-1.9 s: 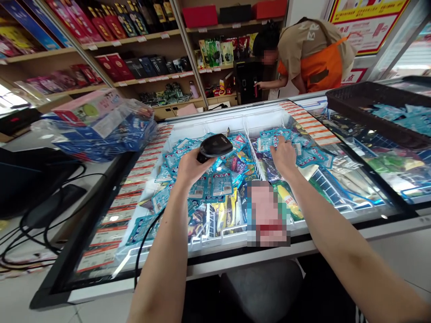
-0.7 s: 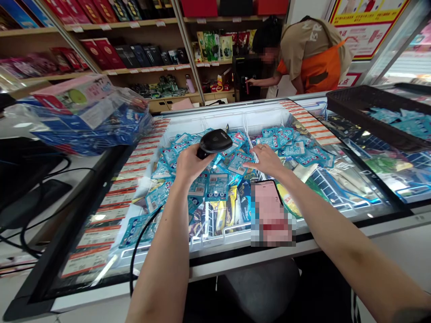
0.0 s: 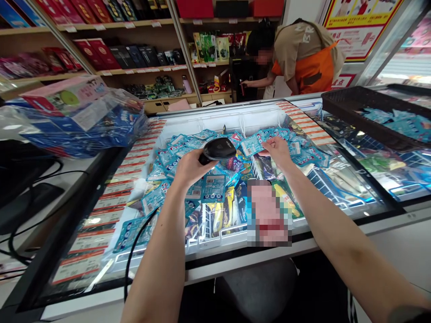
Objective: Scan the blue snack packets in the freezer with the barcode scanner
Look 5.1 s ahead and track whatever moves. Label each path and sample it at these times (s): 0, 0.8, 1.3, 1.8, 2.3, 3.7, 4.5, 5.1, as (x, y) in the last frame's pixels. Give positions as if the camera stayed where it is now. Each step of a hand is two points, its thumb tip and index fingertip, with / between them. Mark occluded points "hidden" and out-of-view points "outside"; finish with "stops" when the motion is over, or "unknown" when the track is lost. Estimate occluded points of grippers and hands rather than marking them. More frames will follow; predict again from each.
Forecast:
black barcode scanner: (218, 150) (223, 153) (211, 143) (208, 142) (199, 137) (202, 139) (223, 154) (225, 153)
blue snack packet: (253, 145) (254, 143) (269, 140) (276, 141) hidden hidden hidden hidden
blue snack packet: hidden hidden hidden hidden hidden (241, 145) (254, 141) (251, 143)
left hand: (217, 162)/(209, 161) (221, 164)/(214, 163) (212, 156)/(204, 156) (208, 154)/(200, 154) (201, 149)/(194, 149) (203, 151)/(196, 152) (220, 164)/(215, 162) (222, 164)/(215, 163)
right hand: (262, 143)/(266, 143) (263, 140)/(266, 139) (279, 136)/(280, 136) (274, 141)/(287, 136) (253, 146)/(252, 136) (243, 141)/(248, 140) (262, 142)/(263, 143) (261, 143)/(259, 144)

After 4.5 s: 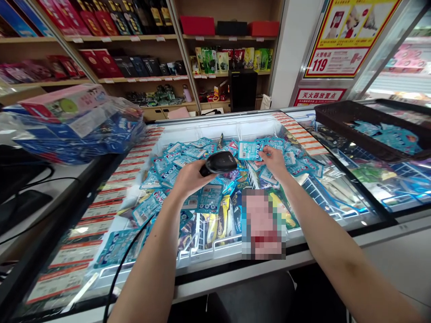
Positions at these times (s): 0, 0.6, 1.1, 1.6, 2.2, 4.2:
black barcode scanner: (220, 163) (222, 162) (222, 163) (215, 156) (203, 144) (204, 150)
blue snack packet: (250, 151) (247, 152) (247, 153) (269, 146) (273, 148) hidden
left hand: (216, 174)/(211, 172) (218, 174)/(211, 172) (217, 174)/(212, 172) (212, 168)/(205, 166) (205, 156)/(197, 156) (205, 162)/(199, 161)
right hand: (258, 152)/(259, 153) (257, 153)/(255, 153) (257, 153)/(255, 154) (283, 144)/(281, 140) (277, 151)/(281, 144) unknown

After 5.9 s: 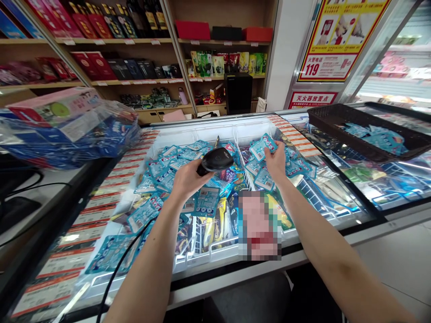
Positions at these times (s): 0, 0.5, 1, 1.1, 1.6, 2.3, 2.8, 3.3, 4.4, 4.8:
black barcode scanner: (216, 161) (209, 158) (199, 148) (196, 148) (183, 139) (188, 145) (193, 153) (189, 151) (209, 162) (214, 166)
left hand: (214, 172)/(207, 169) (209, 168)/(202, 167) (200, 161)/(191, 162) (198, 160)/(189, 160) (185, 155)/(178, 155) (190, 159)/(185, 160) (195, 165)/(188, 164) (191, 163)/(185, 164) (207, 174)/(201, 173) (211, 177)/(205, 175)

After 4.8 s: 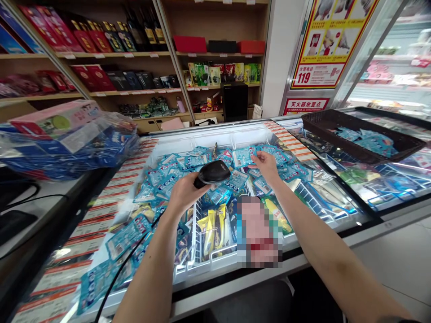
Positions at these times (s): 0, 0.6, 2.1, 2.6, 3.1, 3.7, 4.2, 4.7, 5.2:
black barcode scanner: (213, 173) (213, 173) (209, 170) (209, 169) (218, 173) (221, 175) (217, 173) (207, 170) (203, 167)
blue snack packet: (236, 181) (236, 181) (241, 182) (244, 172) (247, 162) (247, 162) (257, 158) (266, 155) hidden
left hand: (211, 184)/(205, 182) (212, 184)/(205, 181) (206, 182)/(201, 179) (207, 181)/(201, 180) (216, 186)/(210, 182) (218, 187)/(212, 184) (215, 185)/(207, 183) (205, 181)/(198, 178) (203, 179)/(195, 179)
right hand: (251, 156)/(254, 158) (258, 153)/(260, 148) (240, 187)/(239, 175) unknown

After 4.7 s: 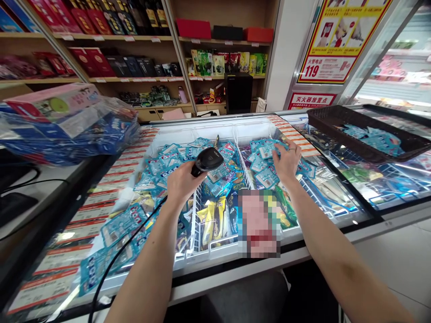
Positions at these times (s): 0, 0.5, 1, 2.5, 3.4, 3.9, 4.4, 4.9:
black barcode scanner: (208, 161) (204, 158) (200, 156) (216, 165) (199, 156) (199, 158) (201, 159) (205, 161)
blue snack packet: hidden hidden (219, 171) (240, 155) (272, 145) hidden hidden hidden
blue snack packet: hidden hidden hidden hidden hidden (224, 156) (230, 160) (235, 157)
left hand: (206, 172)/(199, 169) (203, 170)/(196, 169) (201, 167)/(194, 167) (213, 176)/(206, 176) (199, 168)/(191, 169) (200, 168)/(192, 169) (200, 170)/(193, 171) (204, 171)/(197, 171)
right hand: (275, 152)/(275, 146) (261, 155)/(262, 151) (223, 171)/(232, 171) (248, 154)/(255, 153) (271, 147)/(275, 140) (230, 166)/(224, 158) (233, 160)/(239, 156) (243, 156)/(245, 154)

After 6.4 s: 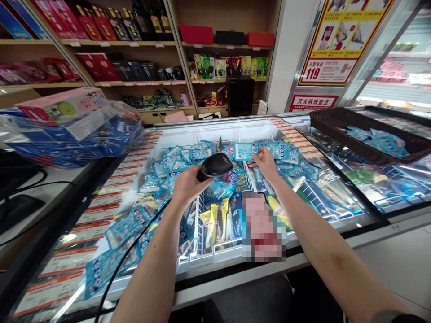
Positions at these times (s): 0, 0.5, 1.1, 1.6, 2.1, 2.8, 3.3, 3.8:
black barcode scanner: (215, 166) (193, 154) (191, 154) (185, 153) (185, 153) (211, 164) (216, 162) (219, 162)
blue snack packet: (246, 152) (268, 145) hidden hidden hidden hidden hidden hidden
blue snack packet: hidden hidden hidden (203, 166) (219, 162) (245, 154) stops
left hand: (213, 177)/(207, 175) (195, 166)/(187, 166) (193, 166)/(185, 167) (188, 164)/(181, 166) (188, 165)/(181, 167) (210, 174)/(203, 174) (216, 173)/(209, 172) (219, 173)/(212, 169)
right hand: (252, 154)/(257, 152) (273, 148)/(278, 140) (250, 157)/(247, 149) (215, 173)/(208, 167) (217, 166)/(225, 156) (249, 156)/(255, 154) stops

